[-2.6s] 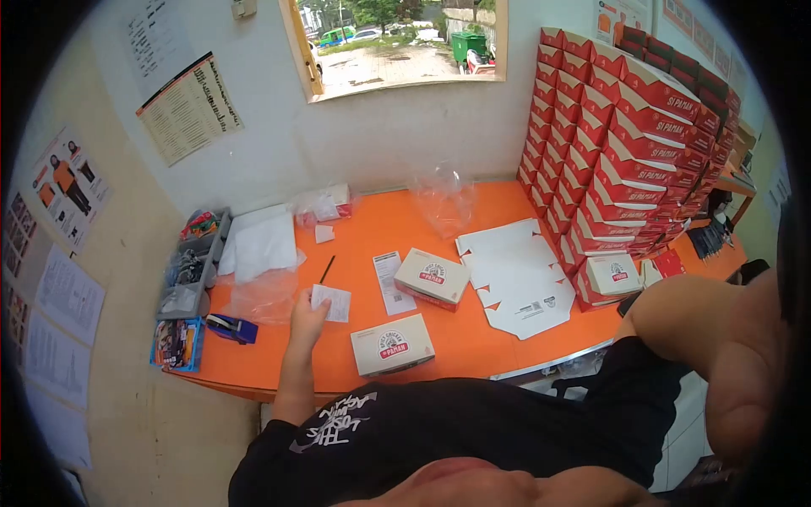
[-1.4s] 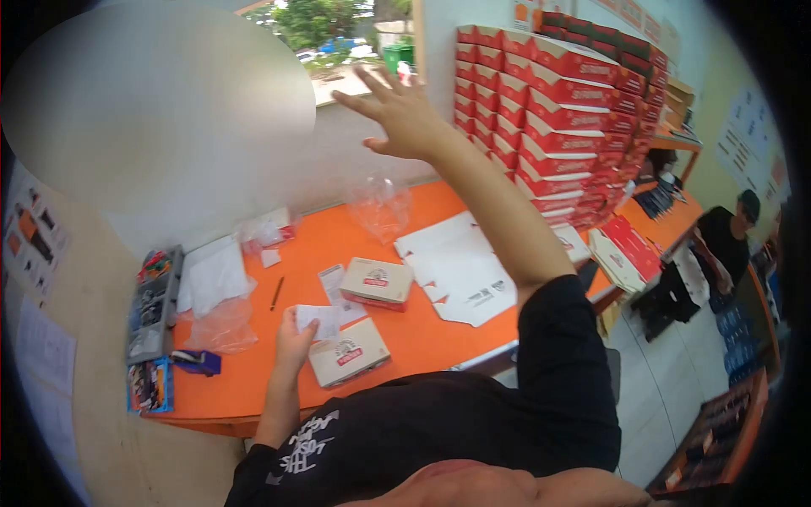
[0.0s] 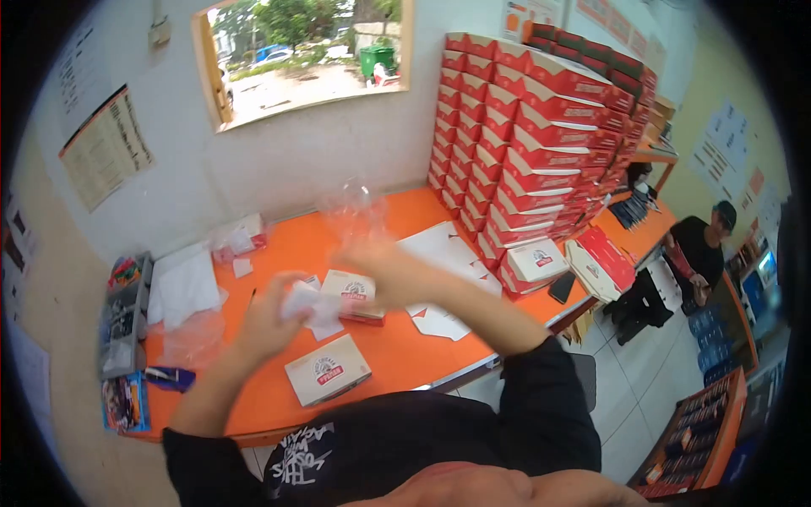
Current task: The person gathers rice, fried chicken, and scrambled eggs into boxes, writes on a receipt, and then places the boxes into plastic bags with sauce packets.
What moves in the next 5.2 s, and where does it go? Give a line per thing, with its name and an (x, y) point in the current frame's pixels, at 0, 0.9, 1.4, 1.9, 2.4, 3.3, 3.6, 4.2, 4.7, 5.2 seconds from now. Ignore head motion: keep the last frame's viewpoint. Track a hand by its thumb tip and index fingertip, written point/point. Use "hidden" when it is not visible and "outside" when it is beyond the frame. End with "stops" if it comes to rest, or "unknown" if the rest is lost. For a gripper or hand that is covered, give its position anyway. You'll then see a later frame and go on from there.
cream and red food box: (327, 370) (327, 370) (327, 370) (327, 370) (327, 370) (327, 369) (298, 346) (293, 351) stops
cream and red food box: (352, 295) (352, 295) (352, 295) (352, 295) (352, 295) (352, 295) (345, 296) (357, 326) (365, 323) (365, 323)
white sticker backing strip: (308, 303) (317, 364) (304, 359) (307, 401) (241, 368) (300, 370) (259, 346) (314, 339) (334, 367) (334, 313)
small printed sticker label: hidden hidden (333, 330) (322, 388) (336, 377) (344, 378) (298, 359) hidden hidden hidden
small printed sticker label: hidden hidden hidden hidden hidden hidden hidden hidden (333, 346) (379, 355)
left hand: (302, 302)/(297, 268) (323, 359)/(296, 322) (292, 379)/(299, 368) (307, 387)/(316, 390) (265, 380)/(264, 372) (341, 387)/(311, 366) (298, 370)/(273, 347) (311, 344)/(307, 330) (326, 341)/(325, 345) (325, 318)/(327, 303)
right hand: (356, 284)/(343, 256) (327, 356)/(323, 342) (346, 324)/(345, 327) (329, 380)/(323, 375) (333, 374)/(333, 364) (336, 372)/(323, 341) (353, 317)/(339, 279) (331, 331)/(324, 309) (344, 338)/(344, 340) (379, 355)/(371, 341)

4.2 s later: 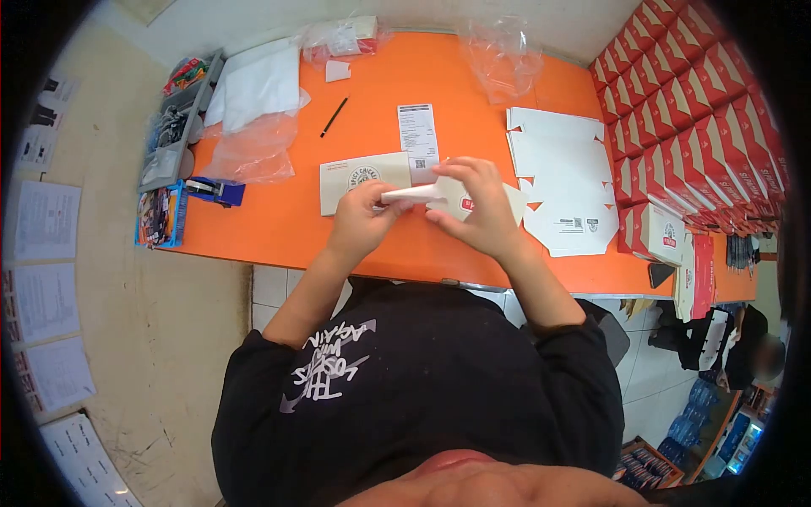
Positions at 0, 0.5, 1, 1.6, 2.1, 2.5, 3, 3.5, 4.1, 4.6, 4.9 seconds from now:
cream and red food box: (471, 203) (477, 196) (477, 196) (474, 193) (467, 191) (393, 172) (393, 160) stops
white sticker backing strip: (408, 195) (418, 238) (441, 163) (457, 166) (441, 121) stops
small printed sticker label: hidden (427, 208) (471, 234) (483, 214) (486, 204) (399, 183) hidden hidden (401, 182) stops
clear plastic carrier bag: (252, 148) (252, 148) (252, 148) (252, 148) (252, 148) (252, 148) (247, 130) (283, 133) (254, 278) (417, 345) (411, 355)
left hand: (403, 205)/(403, 184) (424, 207)/(419, 208) (429, 167)/(439, 151) (438, 168)/(445, 145) (319, 173)/(326, 165) (261, 177)/(274, 176) (221, 146)/(225, 150) (235, 196)/(248, 194) (267, 306)/(272, 268) (375, 442)/(375, 393) (332, 385)/(345, 359)
right hand: (440, 203)/(442, 171) (447, 209)/(445, 210) (473, 239)/(474, 220) (470, 205)/(482, 161) (484, 211)/(465, 159) (396, 189)/(354, 145) (239, 121)/(243, 112) (257, 126)/(262, 125) (269, 294)/(259, 261) (509, 334)/(501, 322) (498, 344)/(474, 329)

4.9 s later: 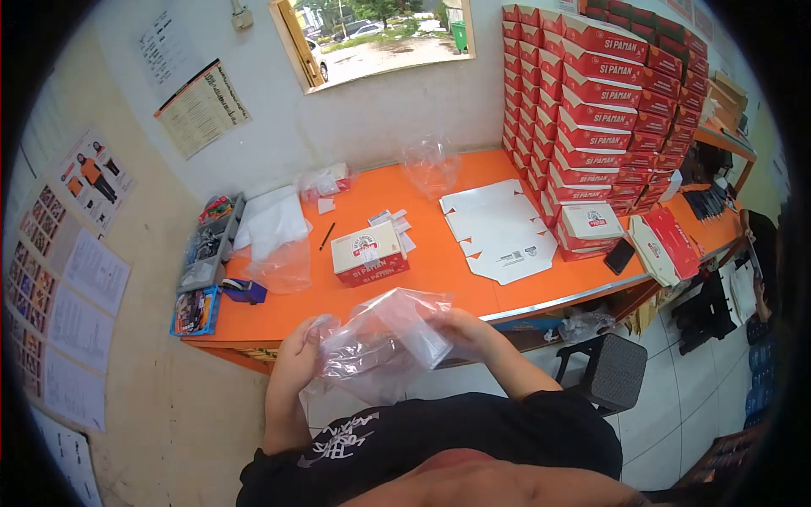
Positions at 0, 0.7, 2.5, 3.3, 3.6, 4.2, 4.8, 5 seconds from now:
cream and red food box: (367, 250) (367, 250) (367, 250) (367, 250) (367, 250) (386, 262) (359, 315) (334, 319)
small printed sticker label: (370, 255) (370, 255) (370, 255) (370, 255) (370, 255) (380, 270) (340, 326) hidden
clear plastic carrier bag: (380, 342) (410, 374) (408, 335) (327, 370) (330, 382) (310, 334) (280, 339) (277, 343)
left hand: (314, 322)/(325, 317) (388, 334)/(394, 337) (347, 358)/(342, 351) (308, 434)/(303, 430) (300, 362)/(307, 368) (351, 264)/(352, 263) (328, 267)/(322, 264) (365, 285)/(360, 274)
right hand: (435, 309)/(417, 307) (399, 367)/(404, 372) (464, 325)/(471, 325) (360, 383)/(342, 372) (389, 226)/(401, 218) (406, 249)/(405, 256) (382, 316)/(381, 299) (380, 330)/(370, 310)

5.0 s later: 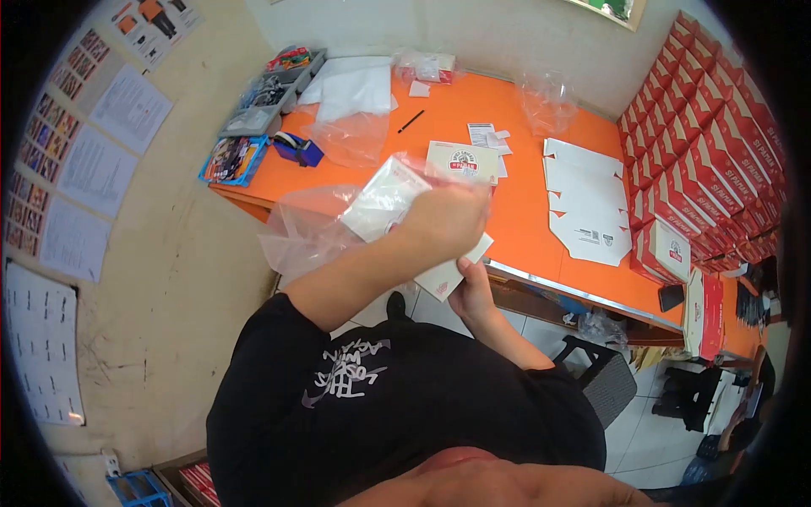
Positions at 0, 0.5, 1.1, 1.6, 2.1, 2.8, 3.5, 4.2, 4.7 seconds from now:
cream and red food box: (463, 164) (463, 164) (463, 164) (463, 164) (457, 155) (379, 163) (403, 137) stops
cream and red food box: (408, 222) (427, 203) (380, 191) (380, 170) (380, 170) hidden hidden hidden hidden
clear plastic carrier bag: (329, 228) (402, 217) (394, 218) (403, 169) (389, 105) (315, 131) (403, 175) (346, 90) hidden
left hand: (471, 203)/(469, 188) (310, 219)/(356, 202) (380, 237)/(391, 240) (383, 173)/(388, 167) (312, 80)/(329, 64) (305, 134)/(304, 105) (344, 180)/(357, 154) (321, 89)/(327, 82) (282, 155)/(294, 151)
right hand: (462, 259)/(453, 228) (463, 234)/(473, 204) (404, 194)/(401, 194) (450, 132)/(448, 114) (455, 156)/(443, 126) (382, 157)/(351, 130) (455, 197)/(449, 189) (381, 64)/(372, 62) (246, 109)/(249, 103)

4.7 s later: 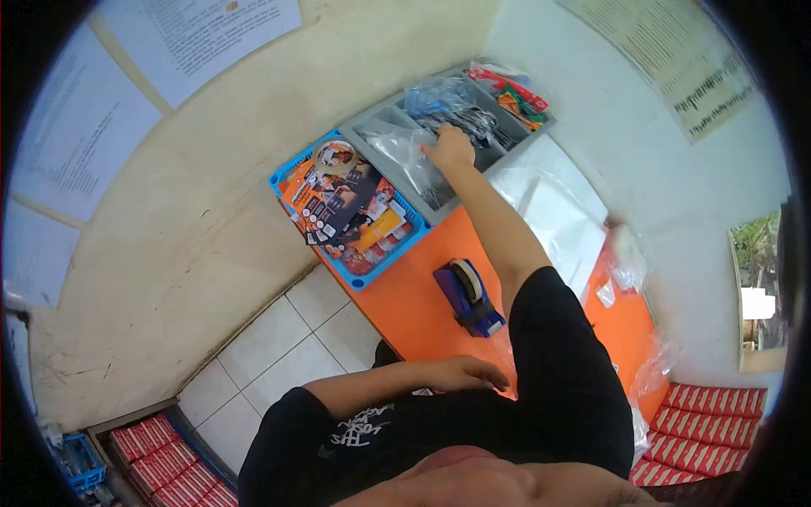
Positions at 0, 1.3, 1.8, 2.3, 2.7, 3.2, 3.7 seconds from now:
clear plastic carrier bag: hidden (516, 368) (516, 368) (625, 437) (607, 445) (576, 426) (574, 427)
clear disposable plastic glove: (403, 146) (404, 138) (646, 266) (703, 456) hidden hidden hidden
left hand: (491, 383)/(503, 381) (397, 287)/(409, 272) (555, 432)/(590, 396) (612, 426)/(616, 428) (599, 449)/(617, 437) (585, 466)/(610, 440) (579, 464)/(610, 438)
right hand: (430, 141)/(439, 133) (422, 127)/(430, 122) (688, 279)/(678, 255) (726, 449)/(735, 435) (571, 434)/(567, 423) (553, 448)/(548, 442) (554, 454)/(551, 447)

